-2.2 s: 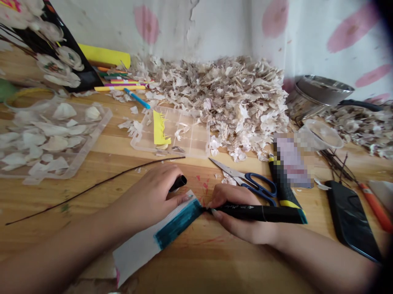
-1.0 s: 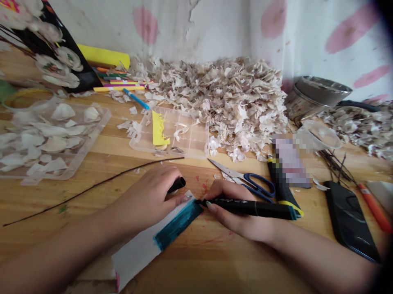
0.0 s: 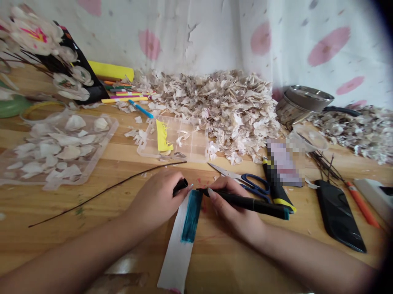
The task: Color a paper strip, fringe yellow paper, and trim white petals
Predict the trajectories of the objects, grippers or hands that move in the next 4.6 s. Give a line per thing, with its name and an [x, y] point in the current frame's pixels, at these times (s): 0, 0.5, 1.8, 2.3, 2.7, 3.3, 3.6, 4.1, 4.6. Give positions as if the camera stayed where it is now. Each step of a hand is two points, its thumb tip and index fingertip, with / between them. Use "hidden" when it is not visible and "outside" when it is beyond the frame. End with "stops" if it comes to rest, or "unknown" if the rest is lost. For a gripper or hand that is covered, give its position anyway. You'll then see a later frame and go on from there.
white paper strip with teal patch: [182, 238] [181, 238] [201, 234] [200, 234] [200, 235] [199, 235] [199, 225] stops
black marker with teal end: [246, 203] [245, 196] [239, 214] [234, 212] [234, 211] [243, 206] [244, 196] [238, 206] [240, 209]
black marker cap: [181, 186] [169, 185] [180, 188] [181, 188] [181, 187] [181, 188] [176, 185] [179, 188] [179, 189]
left hand: [189, 184]/[178, 193] [180, 185]/[172, 194] [185, 186]/[180, 192] [185, 187]/[180, 192] [186, 187]/[180, 191] [187, 187]/[180, 192] [181, 183]/[176, 190] [184, 187]/[179, 192] [184, 187]/[179, 193]
right hand: [210, 193]/[211, 195] [211, 186]/[212, 189] [200, 202]/[199, 198] [200, 201]/[198, 194] [201, 201]/[200, 197] [206, 208]/[208, 212] [210, 193]/[212, 197] [202, 198]/[202, 196] [203, 206]/[201, 204]

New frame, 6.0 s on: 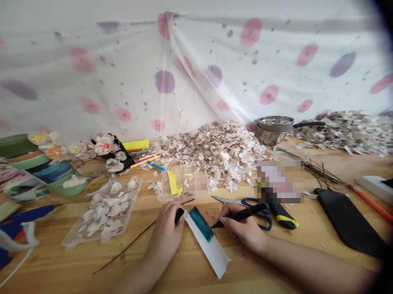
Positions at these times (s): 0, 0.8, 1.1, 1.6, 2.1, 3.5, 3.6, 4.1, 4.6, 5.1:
black marker with teal end: [241, 215] [243, 237] [240, 237] [239, 225] [237, 228] [244, 231] [245, 229] [244, 231] [243, 236] [244, 223]
black marker cap: [179, 215] [206, 260] stops
left hand: [182, 213]/[186, 214] [214, 261]/[201, 234] [215, 261]/[202, 235] [214, 261]/[203, 235] [218, 259]/[201, 239] [219, 258]/[202, 241] [219, 258]/[201, 243] stops
right hand: [220, 219]/[223, 223] [219, 243]/[218, 240] [218, 244]/[217, 242] [216, 233]/[219, 235] [214, 233]/[218, 238] [218, 229]/[222, 236] [219, 227]/[223, 234] [219, 228]/[223, 236] [216, 237]/[219, 240] [219, 225]/[224, 232]

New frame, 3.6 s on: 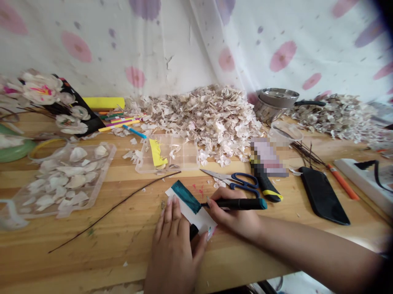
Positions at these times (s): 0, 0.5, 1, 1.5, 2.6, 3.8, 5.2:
white paper strip with teal patch: [191, 209] [191, 210] [190, 209] [191, 209] [203, 286] [172, 232] hidden
black marker with teal end: [236, 204] [235, 206] [234, 211] [236, 198] [244, 189] [240, 191] [235, 198]
black marker cap: [193, 231] [193, 232] [193, 232] [193, 231] outside [172, 252] hidden
left hand: [205, 230]/[187, 215] [205, 230]/[187, 218] [204, 230]/[188, 218] [205, 230]/[188, 216] [156, 244]/[143, 281] [176, 245]/[165, 241] unknown
right hand: [208, 202]/[211, 208] [208, 203]/[212, 210] [205, 212]/[207, 214] [208, 200]/[212, 207] [221, 184]/[223, 191] [216, 188]/[217, 191] [213, 201]/[201, 193]

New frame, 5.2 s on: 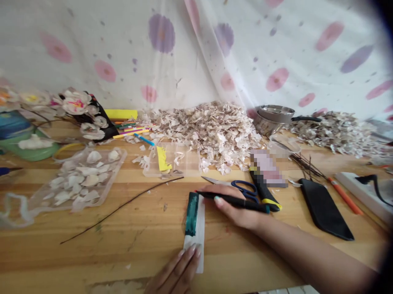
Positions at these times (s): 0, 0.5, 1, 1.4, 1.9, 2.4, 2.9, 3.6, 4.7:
black marker with teal end: [233, 201] [220, 198] [221, 201] [214, 204] [219, 206] [218, 196] [224, 197] [225, 198] [224, 202]
right hand: [213, 203]/[202, 196] [196, 206]/[199, 210] [197, 208]/[208, 213] [189, 215]/[198, 216] [194, 218]/[203, 221] [195, 203]/[204, 207] [200, 201]/[209, 208] [198, 208]/[205, 212] [197, 210]/[203, 214]

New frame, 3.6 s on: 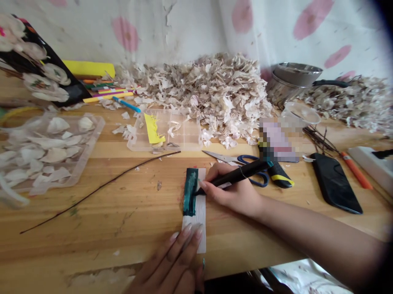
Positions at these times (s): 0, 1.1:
left hand: [191, 270]/[195, 260] [199, 273]/[198, 268]

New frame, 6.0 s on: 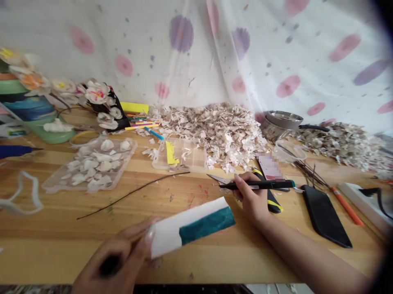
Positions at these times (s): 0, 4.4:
white paper strip with teal patch: [190, 227] [113, 201]
right hand: [235, 177]/[236, 187] [140, 153]/[138, 152]

